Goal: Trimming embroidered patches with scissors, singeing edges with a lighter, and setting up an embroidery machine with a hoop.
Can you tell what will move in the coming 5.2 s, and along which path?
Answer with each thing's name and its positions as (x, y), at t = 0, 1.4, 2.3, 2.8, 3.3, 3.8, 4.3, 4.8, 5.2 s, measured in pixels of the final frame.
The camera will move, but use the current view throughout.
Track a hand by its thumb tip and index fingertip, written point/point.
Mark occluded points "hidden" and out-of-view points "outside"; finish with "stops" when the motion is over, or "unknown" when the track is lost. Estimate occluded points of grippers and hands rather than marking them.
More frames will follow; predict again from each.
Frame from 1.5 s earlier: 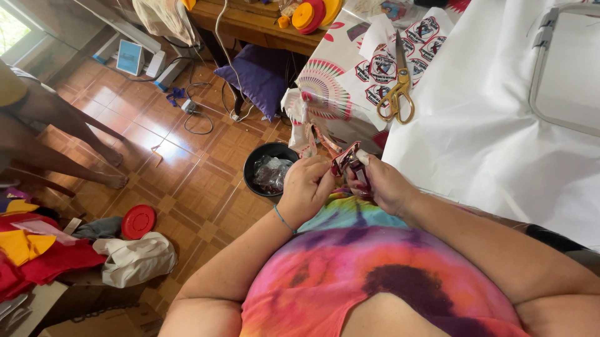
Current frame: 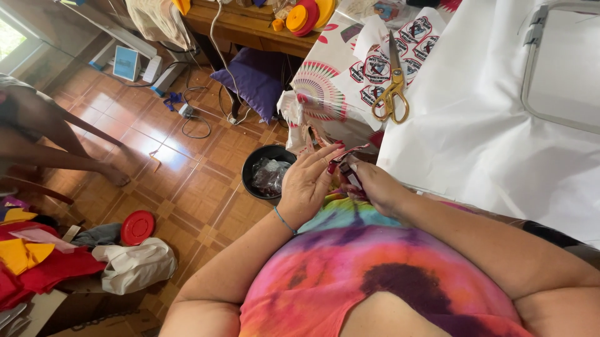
cut-out embroidered shield patch: (347, 155) (288, 176) (367, 7) outside outside stops
purple lighter: (352, 177) (325, 52) (335, 62) stops
left hand: (333, 167)/(345, 150) (280, 161)/(287, 157) outside outside outside outside outside outside outside
right hand: (349, 163)/(338, 175) (302, 75)/(299, 58) unknown

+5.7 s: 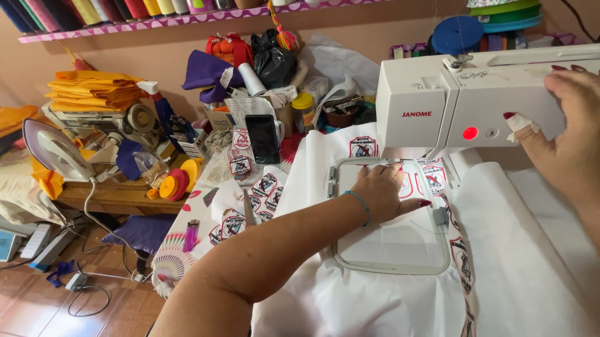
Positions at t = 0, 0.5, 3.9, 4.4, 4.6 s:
thin embroidery thread: hidden hidden (371, 50) (238, 69) (189, 81)
left hand: (427, 203)/(402, 169) (396, 187)/(374, 160) (356, 52)/(354, 10) (243, 65)/(233, 75) (193, 77)/(186, 88)
right hand: (518, 115)/(549, 78) (516, 58)/(509, 51) outside/(408, 9) unknown

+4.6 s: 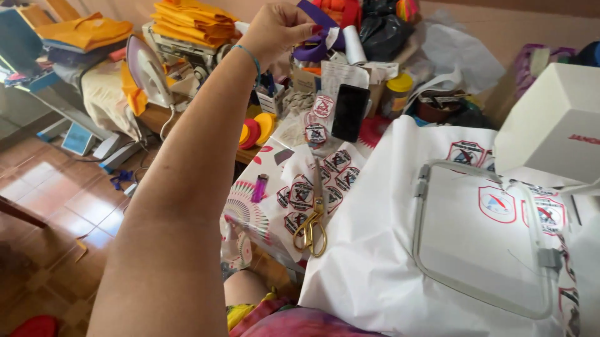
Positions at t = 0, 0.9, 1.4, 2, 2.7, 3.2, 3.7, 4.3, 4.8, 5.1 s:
thin embroidery thread: (314, 31) (552, 20) outside outside outside outside (599, 160) outside outside outside
left hand: (319, 27)/(309, 39) (532, 29)/(521, 35) (592, 53)/(599, 55) outside outside outside (508, 210)/(517, 212) (584, 186)/(575, 193) (562, 185)/(567, 186) (553, 164)/(580, 164)
right hand: (564, 13)/(569, 7) (576, 15)/(573, 12) outside outside outside outside outside outside outside outside

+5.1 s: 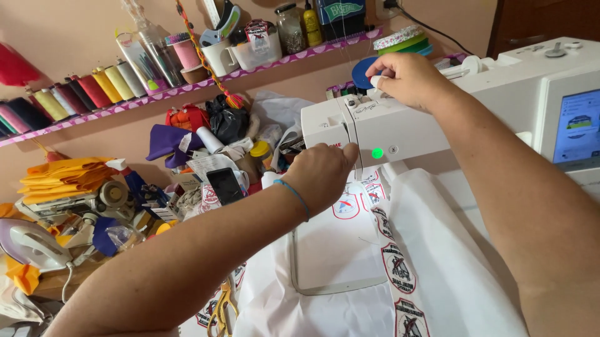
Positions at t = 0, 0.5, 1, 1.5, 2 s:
thin embroidery thread: (354, 126) (354, 98) (358, 153) (351, 201) (331, 202)
left hand: (328, 170)/(340, 162) (339, 97)/(332, 100) (355, 176)/(357, 176) (345, 214)/(351, 209) (325, 213)/(331, 209)
right hand: (378, 81)/(369, 78) (379, 79)/(370, 78) (377, 94)/(364, 84) (379, 195)/(360, 196) (358, 190)/(335, 191)

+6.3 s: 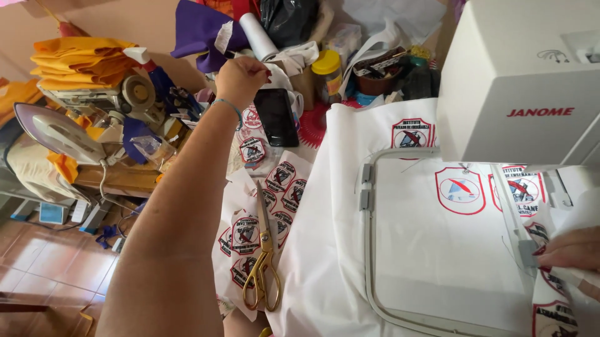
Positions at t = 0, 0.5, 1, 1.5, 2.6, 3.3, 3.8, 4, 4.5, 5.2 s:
left hand: (262, 74)/(269, 76) (265, 79)/(268, 60) (447, 192)/(446, 183) (498, 256)/(503, 190) (505, 287)/(509, 220) (473, 243)/(466, 181) (470, 243)/(456, 198) (470, 244)/(456, 197) (471, 243)/(458, 195) (469, 243)/(462, 193)
right hand: (568, 279)/(539, 258) (573, 218)/(560, 205) (521, 192)/(525, 204) (531, 230)/(516, 211) (499, 189)/(501, 184) (508, 175)/(517, 182) (503, 170)/(518, 182) (509, 172)/(519, 183) (509, 174)/(520, 182) (503, 169)/(517, 183)

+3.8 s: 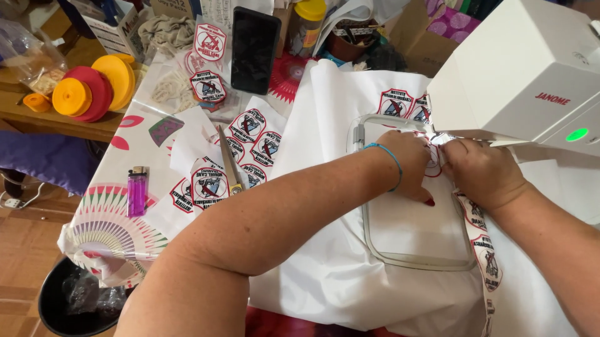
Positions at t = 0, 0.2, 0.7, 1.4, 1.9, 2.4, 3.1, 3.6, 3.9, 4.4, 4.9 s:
left hand: (436, 206)/(419, 169) (436, 206)/(418, 168) (435, 206)/(419, 167) (434, 206)/(422, 166) (435, 207)/(421, 171) (435, 206)/(429, 157) stops

